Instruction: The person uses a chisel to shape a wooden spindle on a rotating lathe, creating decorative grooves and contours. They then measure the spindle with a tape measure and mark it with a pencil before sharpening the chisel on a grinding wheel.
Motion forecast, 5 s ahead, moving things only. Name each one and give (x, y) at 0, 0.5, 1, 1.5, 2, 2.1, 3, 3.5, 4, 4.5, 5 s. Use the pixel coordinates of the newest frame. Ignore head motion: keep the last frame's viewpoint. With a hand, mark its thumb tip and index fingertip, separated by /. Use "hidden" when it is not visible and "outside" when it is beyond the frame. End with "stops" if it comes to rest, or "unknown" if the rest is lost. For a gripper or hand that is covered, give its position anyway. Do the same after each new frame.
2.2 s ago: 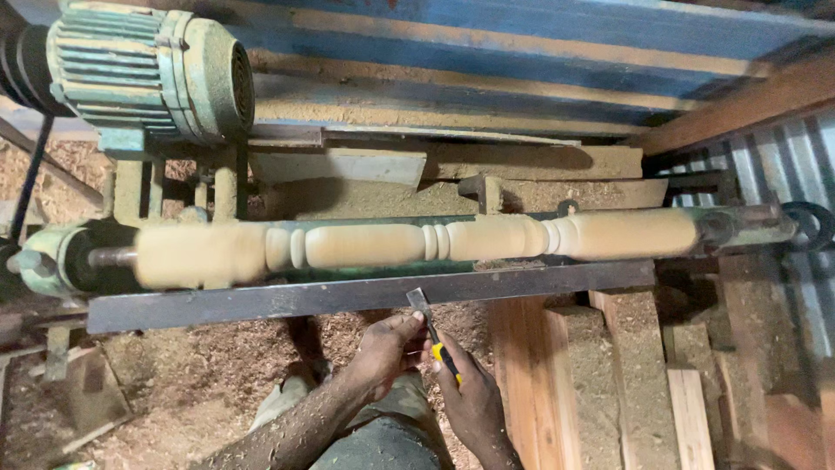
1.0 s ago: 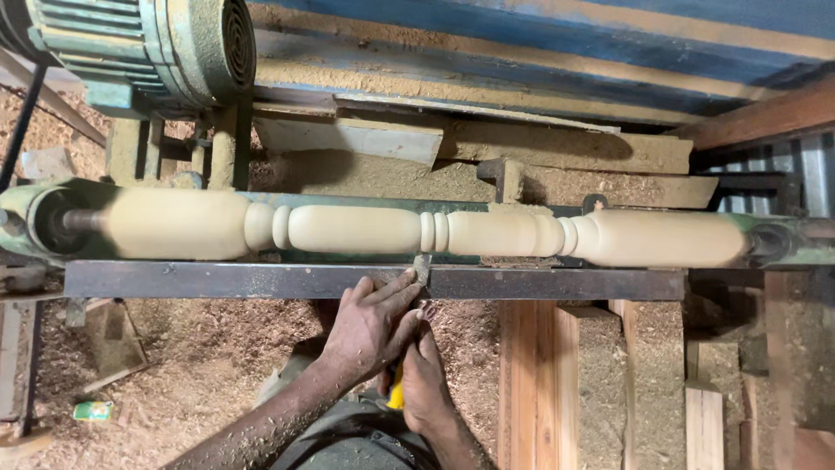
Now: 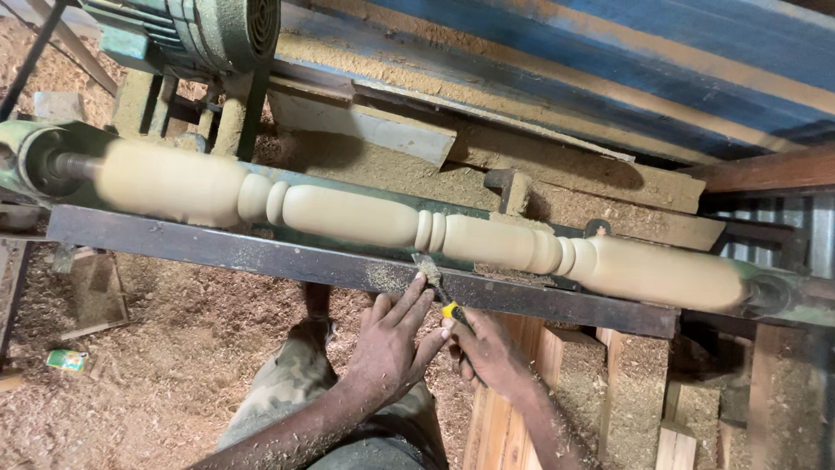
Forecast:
chisel with yellow and black handle: (449, 308) (433, 314) (392, 322) (375, 325) (386, 326) (386, 326) (426, 321) (448, 318) (444, 317) (416, 305) (403, 314)
left hand: (444, 336)/(423, 292) (430, 333)/(415, 292) (402, 337)/(402, 294) (389, 337)/(399, 301) (393, 345)/(403, 300) (393, 344)/(403, 300) (427, 348)/(418, 298) (441, 349)/(428, 306) (437, 349)/(421, 301) (417, 351)/(416, 302) (410, 346)/(413, 303)
right hand: (448, 323)/(444, 329) (436, 345)/(428, 325) (377, 328)/(377, 316) (358, 316)/(362, 308) (378, 322)/(372, 307) (374, 319)/(373, 304) (421, 333)/(407, 337) (441, 332)/(439, 330) (439, 327)/(439, 329) (369, 340)/(375, 336) (387, 326)/(383, 306)

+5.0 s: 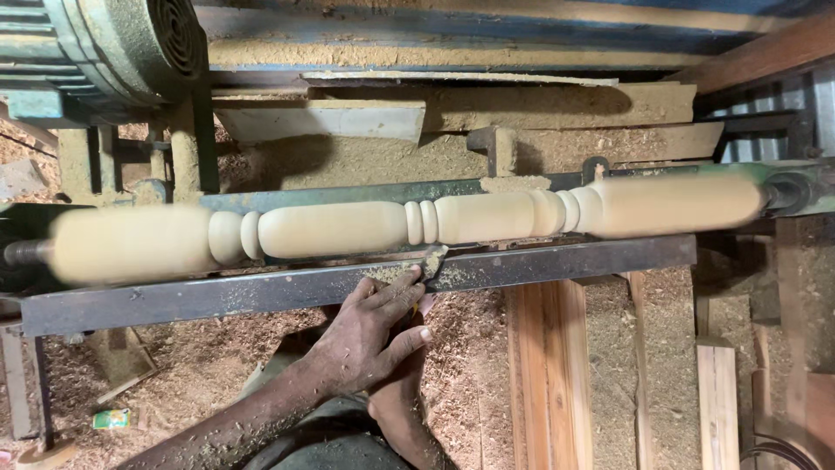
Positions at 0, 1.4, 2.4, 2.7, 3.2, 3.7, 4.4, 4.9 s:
chisel with yellow and black handle: (414, 303) (439, 302) (448, 307) (440, 308) (429, 308) (423, 309) (431, 308) (464, 306)
left hand: (427, 336)/(420, 290) (447, 332)/(428, 280) (462, 340)/(440, 292) (449, 341)/(432, 289) (435, 338)/(421, 287) (424, 342)/(424, 289) (443, 341)/(429, 280) (485, 341)/(458, 293)
right hand: (401, 318)/(392, 298) (433, 321)/(418, 315) (450, 322)/(437, 322) (433, 325)/(426, 316) (417, 319)/(407, 313) (411, 322)/(400, 307) (427, 324)/(409, 316) (466, 322)/(441, 316)

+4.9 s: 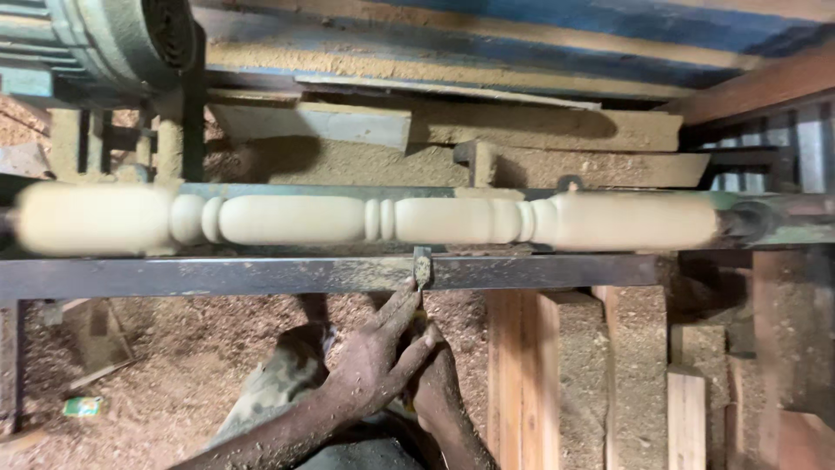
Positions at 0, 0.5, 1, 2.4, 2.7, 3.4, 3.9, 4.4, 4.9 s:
chisel with yellow and black handle: (419, 305) (514, 326) (540, 301) (540, 311) (532, 313) (538, 313) stops
left hand: (430, 339)/(412, 291) (508, 336)/(496, 317) (517, 283)/(529, 300) (519, 281)/(535, 304) (512, 281)/(520, 312) (517, 284)/(532, 298) (515, 286)/(534, 303) stops
right hand: (421, 322)/(399, 316) (518, 350)/(513, 336) (551, 317)/(547, 312) (538, 325)/(542, 328) (531, 324)/(533, 336) (535, 326)/(545, 339) (549, 322)/(551, 319) (545, 323)/(551, 324) (541, 325)/(552, 338)

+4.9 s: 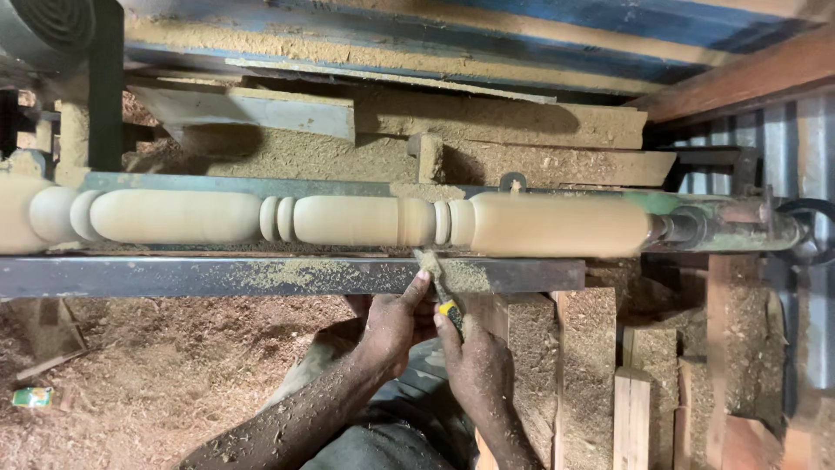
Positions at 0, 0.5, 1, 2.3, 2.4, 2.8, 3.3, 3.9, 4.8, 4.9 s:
chisel with yellow and black handle: (445, 304) (434, 307) (454, 303) (479, 305) (475, 307) (455, 317) (455, 313) (491, 296) (452, 318) (445, 320)
left hand: (422, 276)/(443, 296) (417, 275)/(435, 301) (430, 275)/(449, 296) (453, 277)/(473, 302) (450, 278)/(469, 300) (441, 283)/(453, 296) (437, 279)/(452, 300) (461, 272)/(481, 292) (439, 283)/(451, 299) (432, 284)/(447, 304)
right hand: (440, 319)/(456, 332) (427, 323)/(439, 319) (452, 320)/(457, 327) (476, 316)/(479, 326) (471, 321)/(476, 331) (446, 333)/(451, 342) (451, 331)/(452, 338) (494, 311)/(496, 307) (442, 338)/(451, 340) (435, 338)/(444, 339)

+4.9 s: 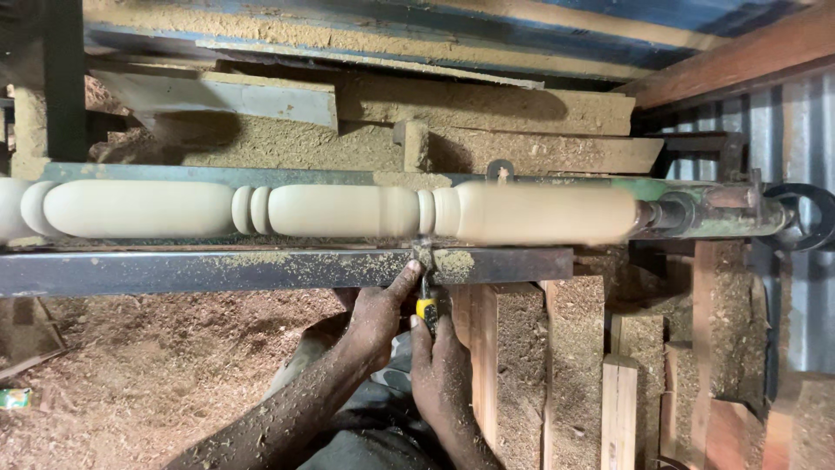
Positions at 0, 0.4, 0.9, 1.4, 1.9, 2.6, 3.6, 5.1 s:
chisel with yellow and black handle: (425, 304) (399, 302) (378, 290) (382, 287) (388, 294) (423, 309) (408, 285) (430, 293)
left hand: (411, 268)/(427, 288) (394, 272)/(402, 303) (376, 306)/(381, 270) (368, 304)/(387, 270) (386, 320)/(395, 285) (420, 332)/(416, 286) (410, 321)/(415, 278) (441, 332)/(428, 288)
right hand: (416, 323)/(426, 323) (388, 330)/(400, 320) (380, 340)/(371, 322) (363, 334)/(355, 314) (382, 327)/(375, 309) (426, 336)/(414, 314) (354, 341)/(378, 311) (418, 355)/(432, 321)

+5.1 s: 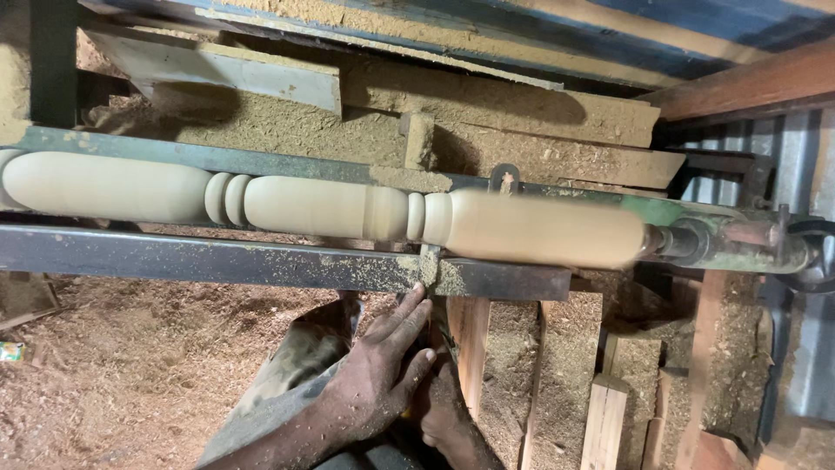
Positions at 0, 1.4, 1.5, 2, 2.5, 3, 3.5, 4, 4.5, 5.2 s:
chisel with yellow and black handle: (425, 300) (424, 300) (424, 300) (409, 293) (403, 282) (405, 283) (405, 289) (404, 295) (406, 294) (408, 301)
left hand: (430, 351)/(422, 298) (427, 352)/(421, 300) (424, 351)/(420, 299) (400, 340)/(405, 295) (394, 321)/(399, 279) (395, 334)/(399, 285) (396, 339)/(401, 283) (400, 344)/(399, 285) (406, 348)/(398, 288) (410, 355)/(400, 293)
right hand: (405, 364)/(425, 325) (403, 347)/(414, 313) (400, 350)/(408, 315) (382, 349)/(381, 322) (385, 346)/(376, 323) (383, 337)/(364, 317) (394, 334)/(378, 313) (399, 334)/(387, 312) (408, 346)/(407, 318) (408, 346)/(407, 318)

